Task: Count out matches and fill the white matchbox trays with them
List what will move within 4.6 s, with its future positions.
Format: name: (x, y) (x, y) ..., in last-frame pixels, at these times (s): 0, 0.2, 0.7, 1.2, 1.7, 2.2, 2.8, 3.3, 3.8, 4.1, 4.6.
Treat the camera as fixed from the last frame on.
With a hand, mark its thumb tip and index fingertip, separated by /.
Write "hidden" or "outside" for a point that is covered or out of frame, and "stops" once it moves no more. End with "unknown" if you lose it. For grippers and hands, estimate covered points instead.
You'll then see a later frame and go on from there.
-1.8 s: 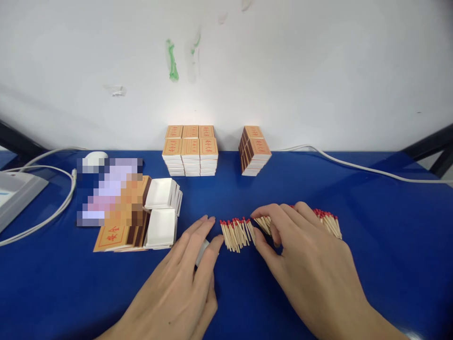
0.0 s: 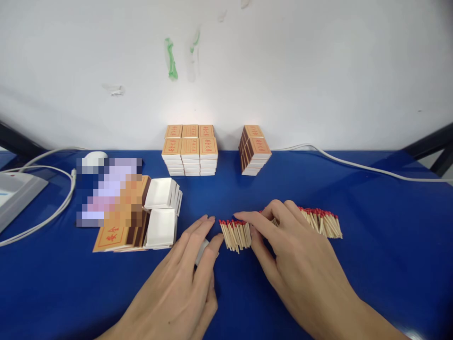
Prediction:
right hand: (256, 227)/(240, 220) (255, 229)/(238, 221) (248, 234)/(226, 220) (254, 236)/(231, 228) (258, 243)/(236, 237) (265, 218)/(258, 219) (263, 225)/(259, 237) (271, 219)/(270, 226) (268, 221)/(271, 235) (266, 225)/(272, 236) (267, 223)/(272, 240)

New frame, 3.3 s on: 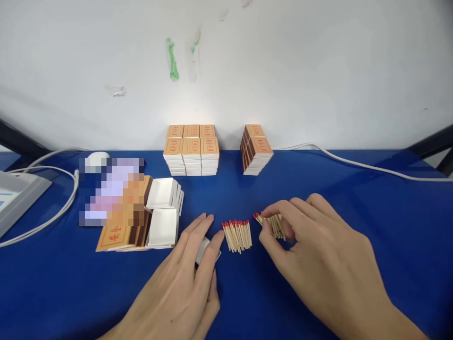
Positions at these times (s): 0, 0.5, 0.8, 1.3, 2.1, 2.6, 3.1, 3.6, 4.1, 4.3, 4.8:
right hand: (273, 219)/(272, 226) (270, 220)/(274, 235) (268, 224)/(274, 236) (269, 222)/(274, 240) (278, 227)/(275, 243) (261, 231)/(263, 242) (259, 226)/(265, 243) (254, 232)/(263, 247) (252, 232)/(259, 250) (252, 231)/(260, 249) (261, 229)/(262, 241)

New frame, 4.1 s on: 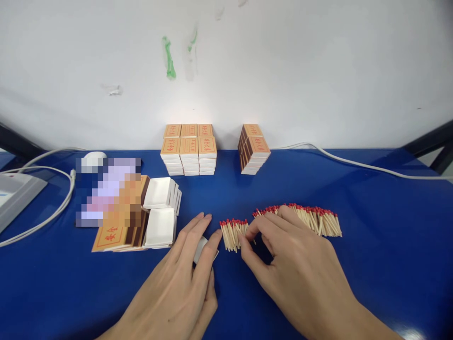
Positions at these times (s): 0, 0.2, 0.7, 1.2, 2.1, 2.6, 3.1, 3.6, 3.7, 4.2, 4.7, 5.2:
left hand: (204, 271)/(224, 233) (203, 272)/(224, 233) (202, 269)/(223, 233) (203, 271)/(222, 234) (204, 270)/(225, 234) (202, 270)/(223, 237) (200, 270)/(221, 238) (196, 267)/(219, 239) (196, 266)/(220, 239) (197, 265)/(219, 239) (198, 271)/(222, 239) (199, 275)/(222, 241)
right hand: (250, 231)/(257, 249) (250, 230)/(257, 248) (258, 228)/(259, 240) (270, 220)/(272, 236) (269, 221)/(268, 232) (274, 216)/(275, 232) (267, 222)/(266, 235) (269, 215)/(268, 228) (270, 214)/(268, 228) (272, 225)/(266, 238) (266, 226)/(265, 240) (268, 247)/(263, 232)

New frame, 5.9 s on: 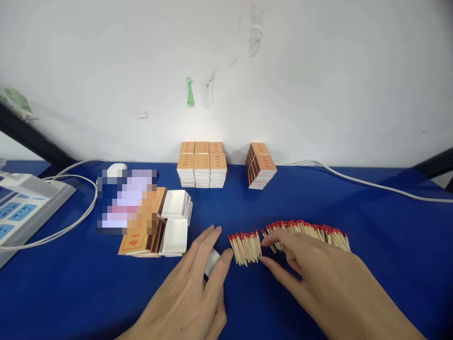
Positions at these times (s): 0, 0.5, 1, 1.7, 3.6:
left hand: (208, 286)/(232, 251) (206, 285)/(234, 250) (213, 280)/(230, 246) (243, 285)/(237, 242) (212, 276)/(213, 246)
right hand: (274, 249)/(271, 253) (275, 242)/(267, 247) (270, 240)/(267, 246) (255, 242)/(264, 243) (259, 243)/(264, 242)

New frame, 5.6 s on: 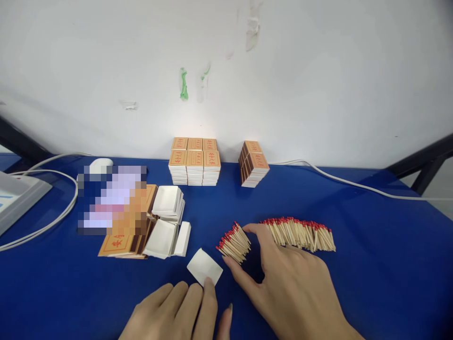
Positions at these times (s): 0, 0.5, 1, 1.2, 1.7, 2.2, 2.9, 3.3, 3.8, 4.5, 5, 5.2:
small bunch of red-tipped matches: (234, 244) (235, 238) (238, 236) (239, 236) (237, 234) (237, 236) (238, 237) (238, 235) (219, 271) (218, 273) (223, 273) (224, 270)
right hand: (233, 250)/(248, 233) (240, 244)/(248, 237) (239, 245)/(250, 235) (236, 245)/(250, 235) (238, 237)/(245, 238) (241, 236)/(246, 245) (249, 242)/(246, 250) (262, 247)/(245, 246) (238, 293)/(226, 290) (242, 295)/(228, 290) (249, 280)/(235, 282) (239, 261)/(236, 268)

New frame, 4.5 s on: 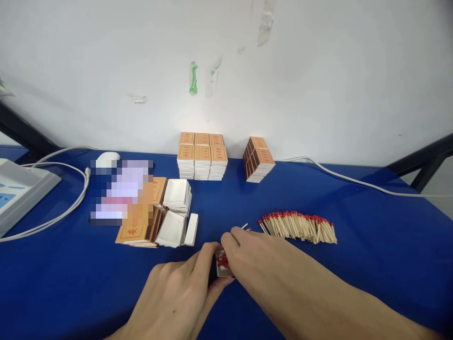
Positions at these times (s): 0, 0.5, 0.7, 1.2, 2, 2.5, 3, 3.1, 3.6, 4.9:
white matchbox tray: (229, 263) (231, 262) (233, 259) (234, 260) (233, 257) (238, 263) (239, 263) (239, 263) (238, 263) (238, 256)
small bunch of red-tipped matches: (226, 262) (230, 262) (232, 259) (234, 260) (234, 255) (239, 262) (239, 262) (240, 262) (239, 262) (238, 255)
left hand: (227, 270)/(220, 260) (230, 273)/(220, 251) (224, 270)/(217, 273) (226, 271)/(216, 262) (224, 266)/(225, 245) (231, 276)/(227, 260) (232, 278)/(226, 267) (233, 277)/(227, 265) (229, 275)/(228, 263) unknown
right hand: (249, 282)/(236, 277) (256, 268)/(242, 270) (246, 251)/(243, 257) (247, 254)/(239, 261) (246, 253)/(237, 247) (254, 234)/(246, 228) (256, 229)/(255, 233) (258, 228)/(258, 233) (260, 232)/(257, 234) (244, 271)/(246, 278)

